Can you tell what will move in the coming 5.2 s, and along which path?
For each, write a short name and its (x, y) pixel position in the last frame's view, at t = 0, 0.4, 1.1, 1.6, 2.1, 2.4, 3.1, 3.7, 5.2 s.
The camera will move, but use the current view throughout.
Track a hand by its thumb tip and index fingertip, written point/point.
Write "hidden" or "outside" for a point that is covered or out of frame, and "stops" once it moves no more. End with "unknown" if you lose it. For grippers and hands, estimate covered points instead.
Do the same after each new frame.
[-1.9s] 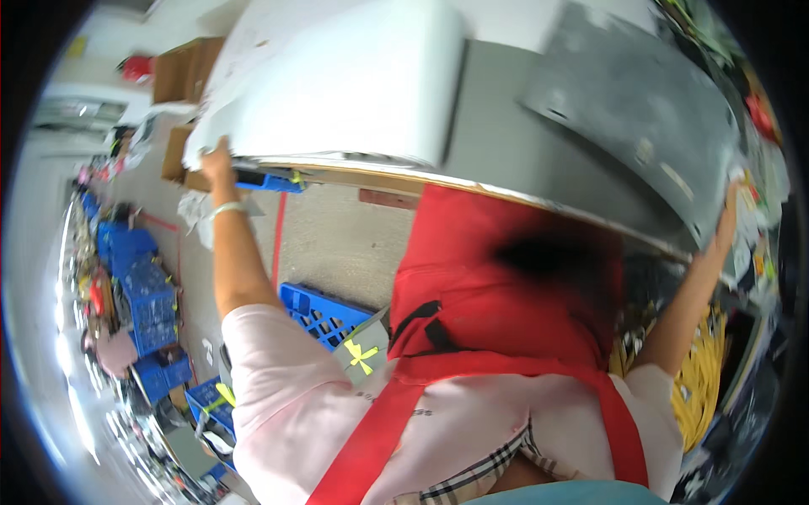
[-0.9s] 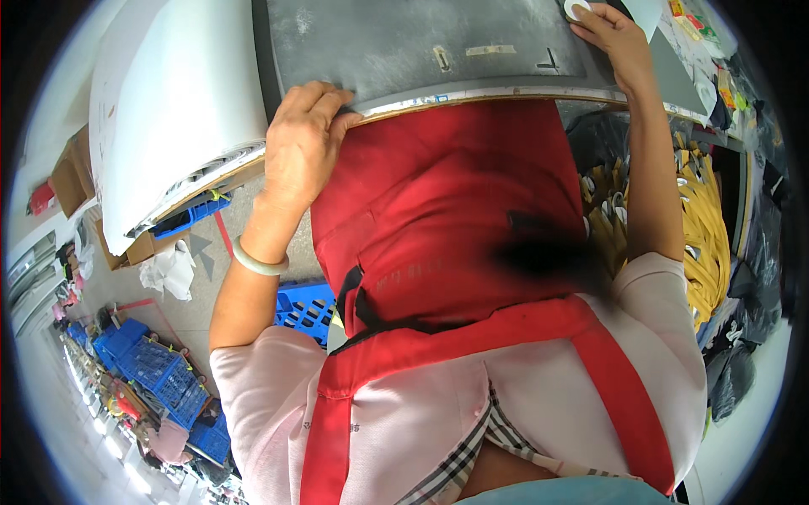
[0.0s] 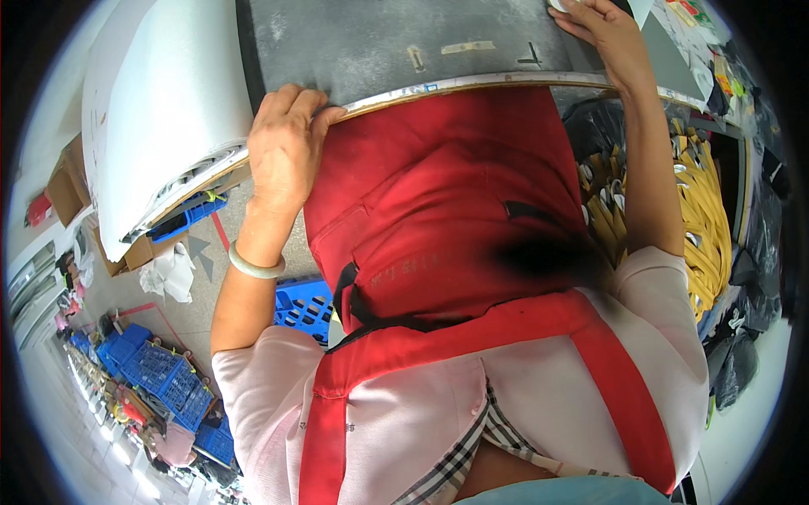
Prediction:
gray slotted marking template: (407, 35) (415, 34) (420, 31) (417, 34) (361, 30) (390, 22) stops
round white tailor's chalk: (557, 4) hidden hidden (544, 11) (559, 12) (531, 43) (543, 46) outside outside
left hand: (338, 112)/(321, 103) (330, 114)/(314, 106) (332, 112)/(317, 104) (334, 110)/(318, 102) (451, 27)/(451, 19) (446, 22)/(448, 3) unknown
right hand: outside/(564, 5) outside/(551, 3) (555, 3)/(554, 12) (544, 14)/(559, 21) (553, 12)/(556, 8) (538, 42)/(540, 37) (539, 45)/(544, 37) outside outside

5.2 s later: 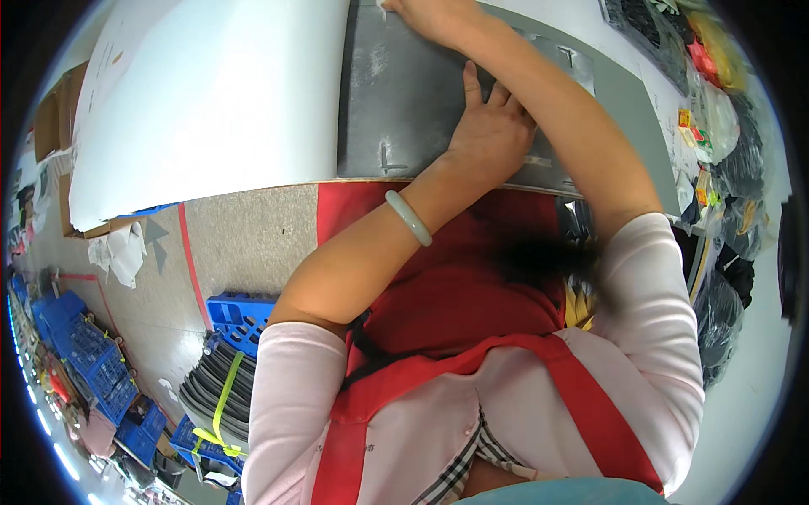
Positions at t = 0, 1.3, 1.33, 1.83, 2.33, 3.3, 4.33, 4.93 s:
gray slotted marking template: (455, 98) (455, 98) (455, 98) (455, 98) (478, 97) (516, 84) (548, 58) (484, 77)
round white tailor's chalk: (383, 5) (388, 142) (392, 142) (500, 75) (606, 80) hidden (666, 122) (599, 68)
gray fabric sheet with white backing: (619, 107) (619, 107) (619, 107) (619, 107) (619, 107) (524, 149) (305, 1) (196, 72)
left hand: (517, 127)/(526, 98) (526, 119)/(528, 81) (526, 120)/(528, 81) (517, 118)/(516, 101) (521, 116)/(528, 95) (487, 171)/(507, 160) outside (76, 185)/(39, 219)
right hand: (384, 1)/outside (402, 142)/(406, 128) (412, 139)/(417, 124) (506, 80)/(502, 71) (612, 83)/(602, 77) (636, 72)/(617, 55) (665, 124)/(640, 100) (605, 77)/(593, 68)

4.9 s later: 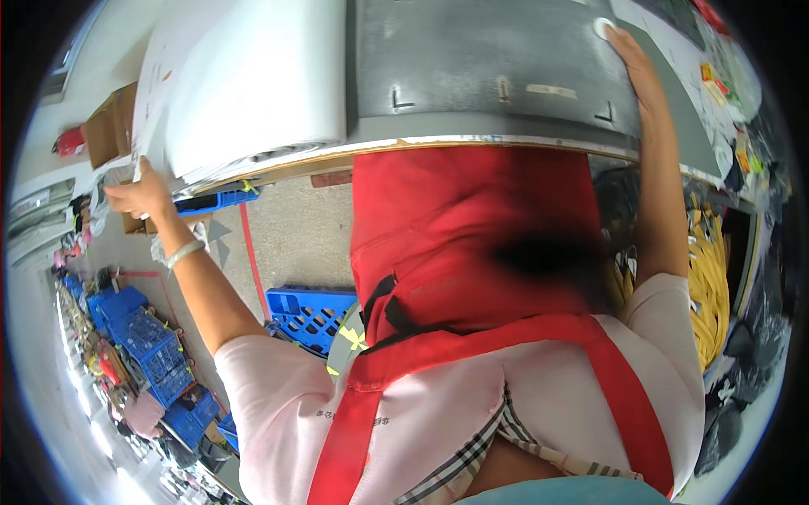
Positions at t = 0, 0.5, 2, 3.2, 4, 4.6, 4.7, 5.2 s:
gray slotted marking template: (496, 53) (498, 74) (506, 91) (498, 77) (485, 76) stops
round white tailor's chalk: (604, 28) (606, 55) hidden hidden (594, 65) (616, 71) (611, 72) (576, 128)
gray fabric sheet with white backing: (247, 76) (267, 76) stops
left hand: (142, 166)/(105, 191) (424, 127)/(411, 101) (413, 138)/(398, 128) (409, 137)/(393, 126) (453, 134)/(439, 124) (535, 72)/(527, 71) (531, 71)/(523, 69) (522, 69)/(516, 63)
right hand: (610, 34)/(600, 30) (610, 52)/(613, 61) (606, 60)/(603, 63) (596, 58)/(595, 64) (597, 70)/(600, 78) (617, 70)/(613, 66) (610, 75)/(609, 71) (579, 128)/(582, 121)

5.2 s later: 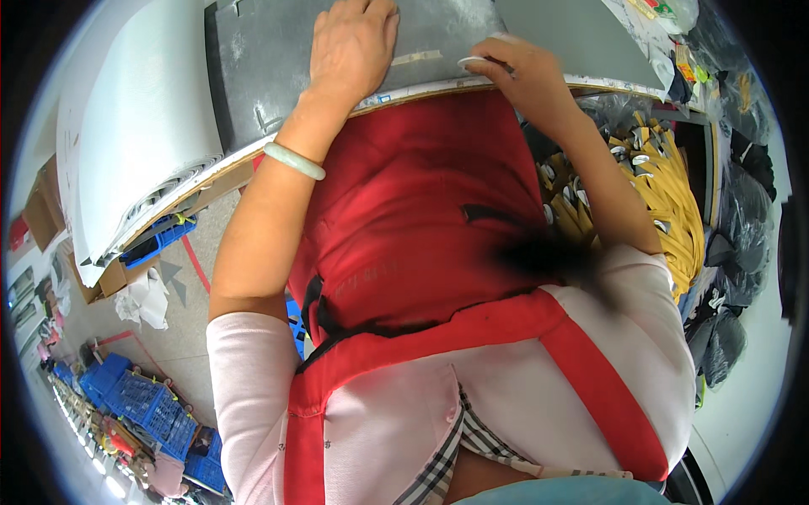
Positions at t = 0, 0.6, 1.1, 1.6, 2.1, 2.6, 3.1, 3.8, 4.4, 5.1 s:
gray slotted marking template: (354, 44) (354, 44) (354, 44) (354, 44) (354, 44) (354, 44) (354, 44) (354, 44) (354, 44) (388, 24)
round white tailor's chalk: (473, 62) (490, 51) outside outside outside outside (281, 71) (272, 113) outside outside
left hand: (394, 17)/(386, 14) (391, 19)/(388, 11) (394, 27)/(395, 4) (395, 25)/(396, 2) (406, 28)/(400, 3) (413, 25)/outside (429, 26)/(419, 0) (417, 17)/outside (407, 17)/(399, 6) (478, 151)/(494, 131)
right hand: (475, 61)/(478, 54) (486, 49)/(492, 42) outside outside outside outside (272, 69)/(279, 65) (274, 107)/(276, 91) outside outside

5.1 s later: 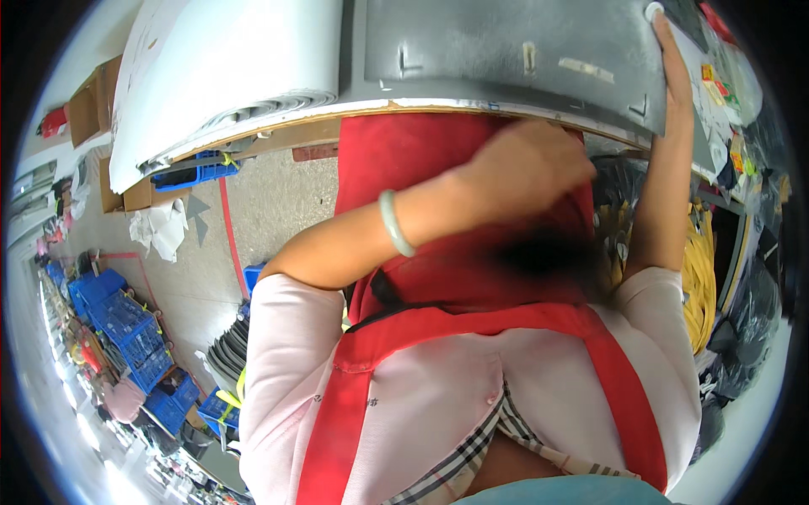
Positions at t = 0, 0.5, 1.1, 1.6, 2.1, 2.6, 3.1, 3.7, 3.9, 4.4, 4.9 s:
gray slotted marking template: (518, 44) (535, 40) (535, 46) (524, 46) (530, 49) (527, 50) (525, 50) (524, 51) (528, 52) stops
gray fabric sheet with white backing: (506, 93) (528, 84) (527, 85) (524, 83) (532, 85) (530, 85) (531, 85) (532, 86) stops
left hand: (562, 179)/(579, 167) (489, 98)/(487, 83) (482, 95)/(484, 81) (484, 91)/(483, 79) (498, 95)/(491, 82) (503, 95)/(491, 82) (508, 94)/(496, 80) (506, 100)/(504, 84) (513, 101)/(510, 87) (511, 96)/(507, 85) (510, 100)/(507, 91)
right hand: (646, 11)/(629, 3) (671, 20)/outside (662, 34)/(630, 18) (649, 29)/(629, 20) (657, 36)/(631, 20) (649, 33)/(631, 21) (647, 34)/(630, 23) (643, 35)/(627, 23) (652, 40)/(625, 22) stops

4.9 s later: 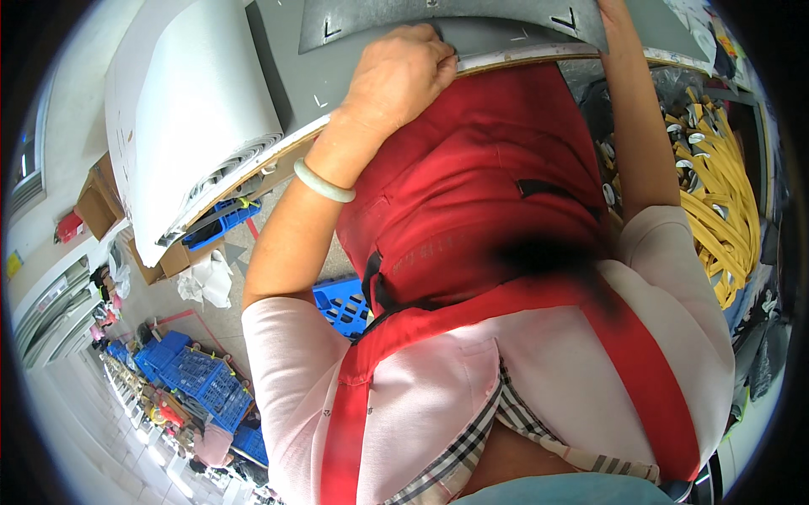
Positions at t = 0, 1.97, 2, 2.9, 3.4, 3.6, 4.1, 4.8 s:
gray slotted marking template: (440, 8) outside outside (410, 23) (402, 29) (399, 30) (410, 26) (403, 16)
gray fabric sheet with white backing: (470, 37) (198, 132) (191, 137) (197, 105) stops
left hand: (449, 61)/(445, 54) (156, 241)/(142, 256) (153, 257)/(135, 273) (362, 102)/(355, 86) (356, 105)/(349, 90) stops

